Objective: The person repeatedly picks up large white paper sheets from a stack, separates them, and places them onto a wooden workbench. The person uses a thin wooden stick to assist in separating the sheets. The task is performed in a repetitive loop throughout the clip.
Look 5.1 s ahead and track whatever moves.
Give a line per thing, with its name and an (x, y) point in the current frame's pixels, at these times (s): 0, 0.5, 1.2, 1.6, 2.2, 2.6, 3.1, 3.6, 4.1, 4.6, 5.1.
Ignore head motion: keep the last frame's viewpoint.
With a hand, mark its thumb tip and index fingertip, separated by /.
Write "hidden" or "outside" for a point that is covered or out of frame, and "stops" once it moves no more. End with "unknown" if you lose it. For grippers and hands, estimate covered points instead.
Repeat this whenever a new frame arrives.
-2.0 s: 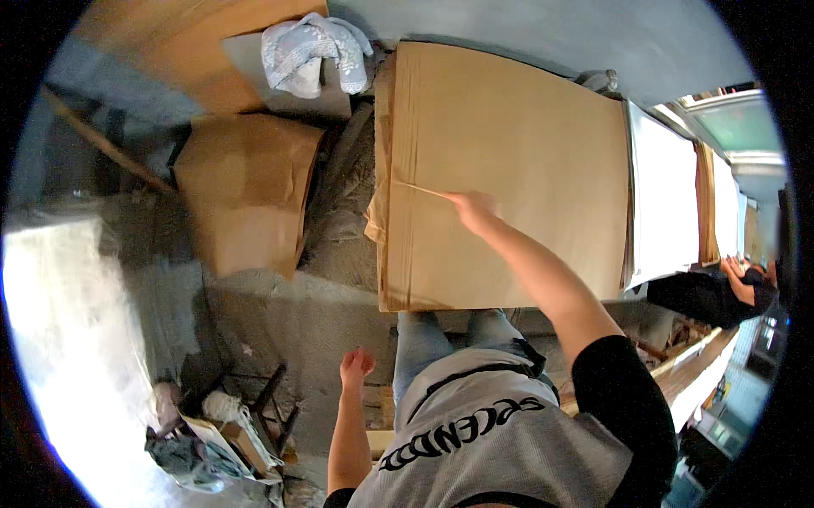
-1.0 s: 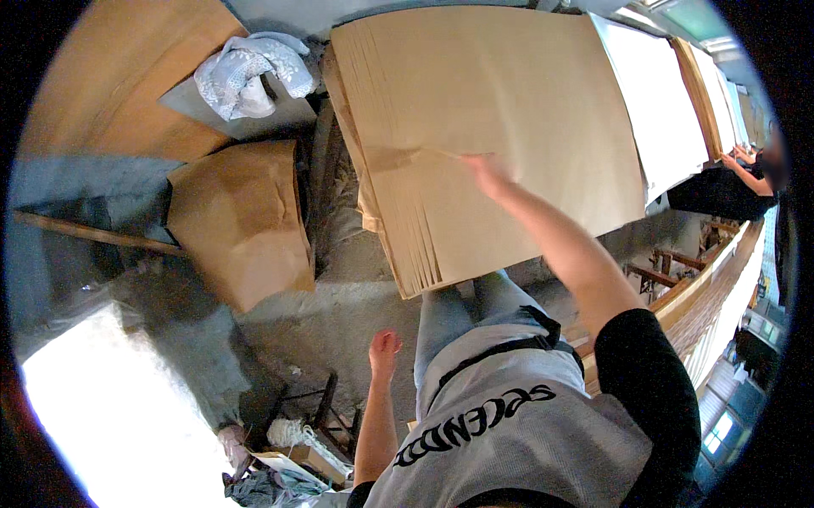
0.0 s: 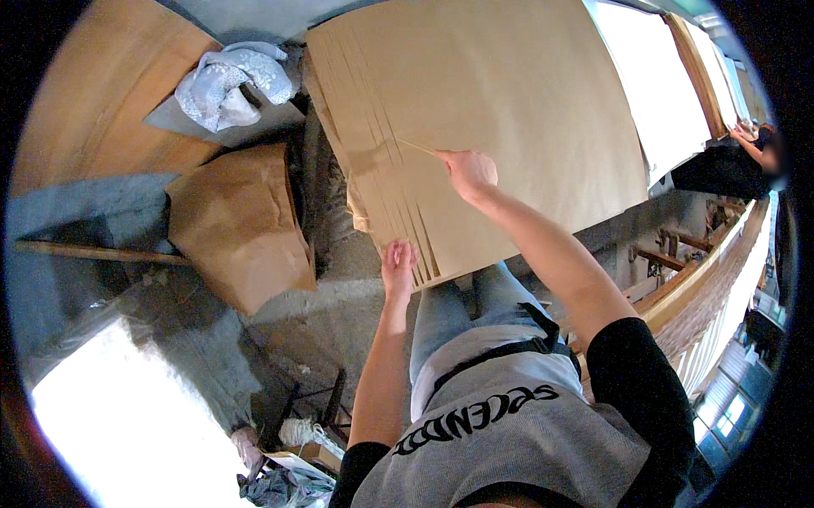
thin wooden stick: (430, 151) (471, 154) (579, 207) (596, 194) (591, 221) (491, 244) (579, 215) (629, 202) (653, 173) (678, 121) (474, 217)
bunch of brown paper sheets: (490, 121) (492, 127) (496, 159) (507, 166) (495, 171) (496, 169) (499, 152) (499, 133) (479, 131) (488, 131) (440, 112)
large white paper sheet: (655, 83) (655, 83) (655, 83) (655, 83) (655, 83) (655, 83) (655, 83) (655, 83) (697, 120) (711, 109) (613, 171)
left hand: (406, 246)/(407, 242) (404, 220)/(402, 217) (478, 242)/(480, 246) (476, 269)/(480, 271) (494, 264)/(496, 266) (501, 259)/(503, 262) (490, 264)/(494, 265) (462, 272)/(468, 275) (449, 281)/(453, 285) (475, 278)/(472, 276) (495, 253)/(492, 250)
right hand: (455, 161)/(444, 150) (479, 162)/(470, 156) (593, 222)/(589, 219) (610, 205)/(604, 198) (612, 225)/(603, 219) (525, 239)/(511, 235) (592, 229)/(592, 229) (632, 215)/(631, 215) (651, 177)/(654, 175) (675, 142)/(677, 149) (510, 213)/(504, 196)

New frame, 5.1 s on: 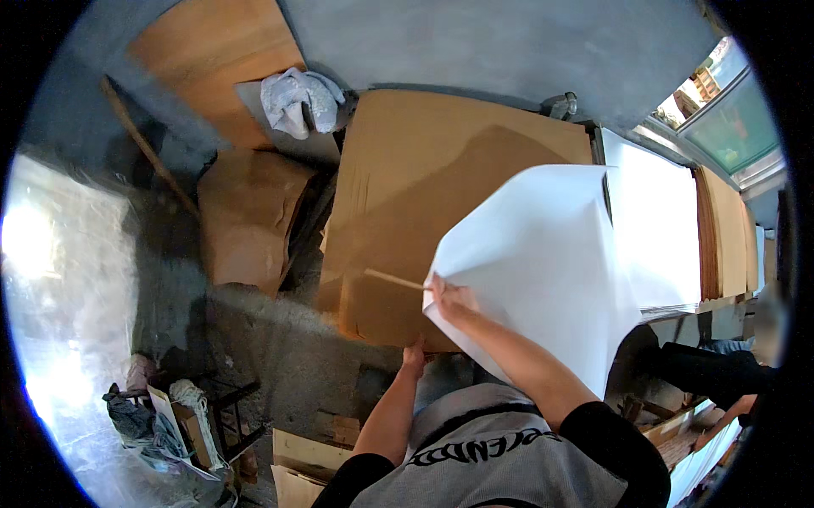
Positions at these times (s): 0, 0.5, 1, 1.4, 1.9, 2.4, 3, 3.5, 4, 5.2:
thin wooden stick: (404, 282) (361, 344) (531, 359) (591, 341) (602, 323) (603, 347) (601, 350) (560, 365) (567, 354) (586, 329)
bunch of brown paper sheets: (426, 197) (368, 238) (473, 256) (476, 256) (462, 259) (461, 281) (463, 283) (464, 270) (472, 257) (561, 252)
large white paper sheet: (534, 267) (487, 240) (503, 236) (510, 243) (494, 243) (480, 271) (482, 275) (491, 268) (506, 260) (549, 251)
left hand: (423, 335)/(423, 333) (417, 336)/(423, 333) (408, 339)/(416, 344) (398, 337)/(403, 343) (408, 345)/(407, 350) (370, 339)/(378, 345) (367, 332)/(378, 342) (383, 333)/(390, 338) (370, 333)/(378, 341) (453, 171)/(449, 173)
right hand: (438, 292)/(439, 276) (385, 342)/(388, 330) (521, 353)/(515, 355) (583, 331)/(576, 331) (589, 318)/(585, 323) (590, 339)/(585, 344) (590, 342)/(580, 343) (560, 349)/(552, 354) (552, 349)/(548, 354) (571, 339)/(561, 346)

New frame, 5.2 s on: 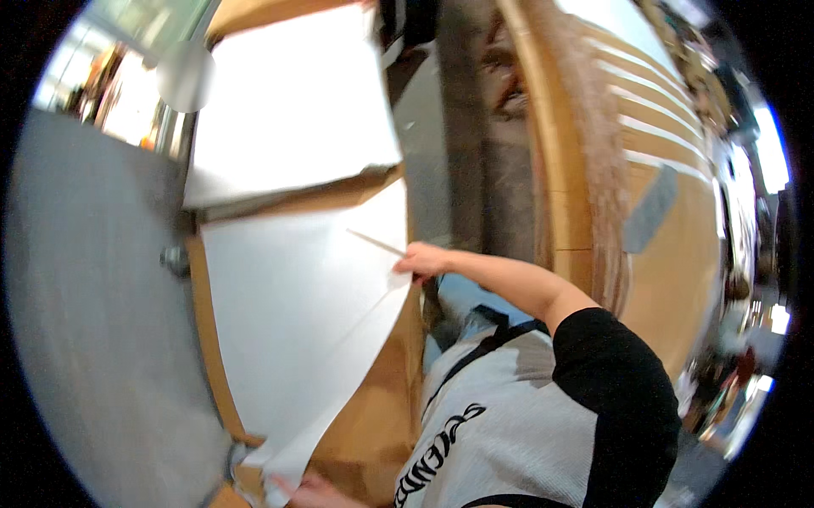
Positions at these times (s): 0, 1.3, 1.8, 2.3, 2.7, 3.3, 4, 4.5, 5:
thin wooden stick: (384, 245) hidden hidden hidden (582, 38) (574, 47) (580, 48) (579, 37) (577, 24)
bunch of brown paper sheets: (299, 337) hidden outside (710, 27) (601, 25) (587, 27) (580, 21) (572, 20) (574, 16)
large white paper sheet: (305, 324) hidden hidden hidden (610, 14) (596, 21) (587, 15) stops

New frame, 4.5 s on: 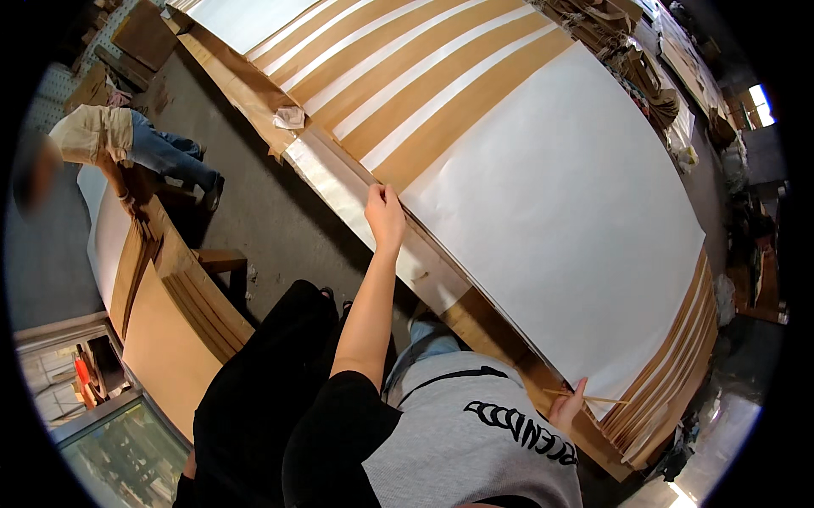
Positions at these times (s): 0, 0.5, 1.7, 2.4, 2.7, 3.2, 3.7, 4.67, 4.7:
thin wooden stick: (585, 396) (584, 398) (582, 404) (578, 411) (552, 412) (512, 410) (533, 455) outside outside
bunch of brown paper sheets: (534, 210) (540, 208) (556, 239) (581, 243) (579, 251) (579, 251) hidden hidden hidden
large white paper sheet: (560, 216) (562, 215) (573, 259) (609, 275) (656, 322) (656, 322) (656, 322) hidden hidden
left hand: (388, 189)/(391, 195) (387, 185)/(392, 195) (468, 277)/(475, 273) (454, 268)/(462, 266) (447, 265)/(451, 263) (565, 330)/(574, 322) (583, 449)/(584, 450) (562, 500)/(561, 495) (561, 501)/(561, 494)
right hand: (589, 379)/(578, 374) (592, 377)/(578, 377) (575, 382)/(563, 381) (578, 404)/(565, 405) (562, 428)/(552, 423) (510, 424)/(506, 422) (521, 466)/(514, 459) outside/(541, 506) outside

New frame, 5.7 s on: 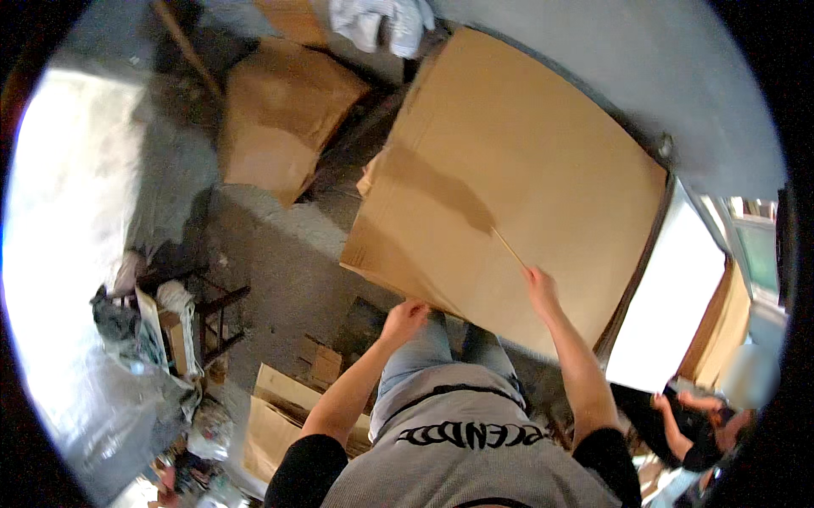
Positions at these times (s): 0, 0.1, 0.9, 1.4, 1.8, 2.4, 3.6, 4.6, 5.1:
thin wooden stick: (513, 251) (486, 232) (429, 145) (447, 147) (446, 150) (489, 175) (560, 295) (573, 337) (562, 350)
bunch of brown paper sheets: (511, 190) (511, 190) (523, 195) (530, 197) (531, 201) (532, 205) (509, 241) stops
left hand: (425, 310)/(425, 310) (410, 308)/(410, 310) (366, 287)/(369, 291) (361, 273)/(364, 276) (368, 267)/(371, 271) (367, 236)/(369, 239) (397, 219)/(400, 218) (438, 301)/(439, 306) (440, 311)/(437, 317)
right hand: (525, 273)/(526, 274) (502, 249)/(502, 248) (458, 168)/(447, 155) (469, 169)/(459, 156) (463, 166)/(456, 161) (495, 189)/(488, 183) (559, 322)/(563, 308) (578, 356)/(578, 348) (571, 369)/(570, 360)

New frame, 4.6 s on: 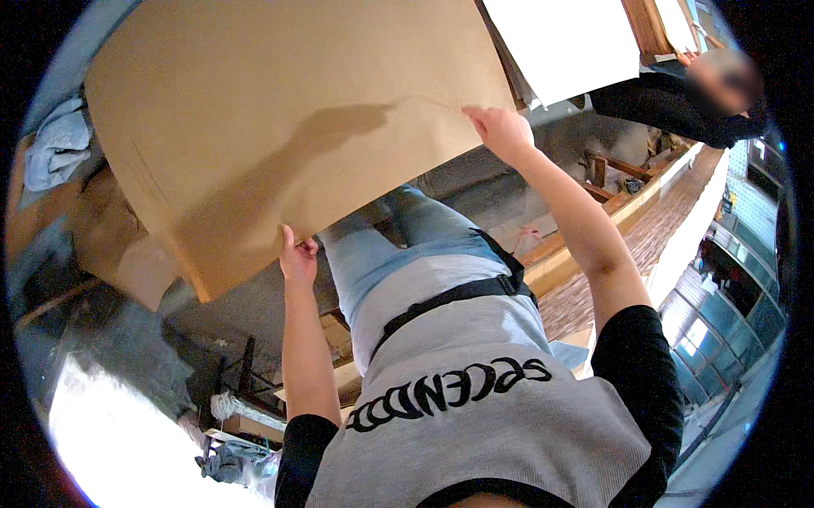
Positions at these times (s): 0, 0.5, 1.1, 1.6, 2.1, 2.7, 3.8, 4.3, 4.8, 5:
thin wooden stick: (450, 107) (452, 132) (344, 175) (450, 126) (530, 108) (595, 96) (235, 269) (480, 125) (469, 107) (504, 121)
bunch of brown paper sheets: (299, 114) (293, 110) (282, 118) (301, 74) (308, 76) (296, 65) (271, 112) (287, 103) (290, 111) (278, 104)
large white paper sheet: (566, 38) (566, 38) (566, 38) (566, 38) (545, 10) outside (211, 91) (274, 83) (278, 94) (284, 95)
left hand: (285, 226)/(297, 225) (302, 227)/(309, 232) (309, 224)/(320, 227) (292, 233)/(299, 237) (275, 242)/(282, 241) (289, 233)/(296, 230) (296, 220)/(307, 216) (298, 229)/(308, 228) (305, 237)/(311, 233) (292, 250)/(300, 246)
right hand: (478, 120)/(472, 112) (484, 142)/(474, 132) (382, 172)/(369, 166) (462, 141)/(461, 138) (531, 111)/(533, 112) (596, 76)/(590, 80) (252, 261)/(255, 250) (462, 114)/(453, 112) (461, 90)/(458, 90) (490, 108)/(488, 110)

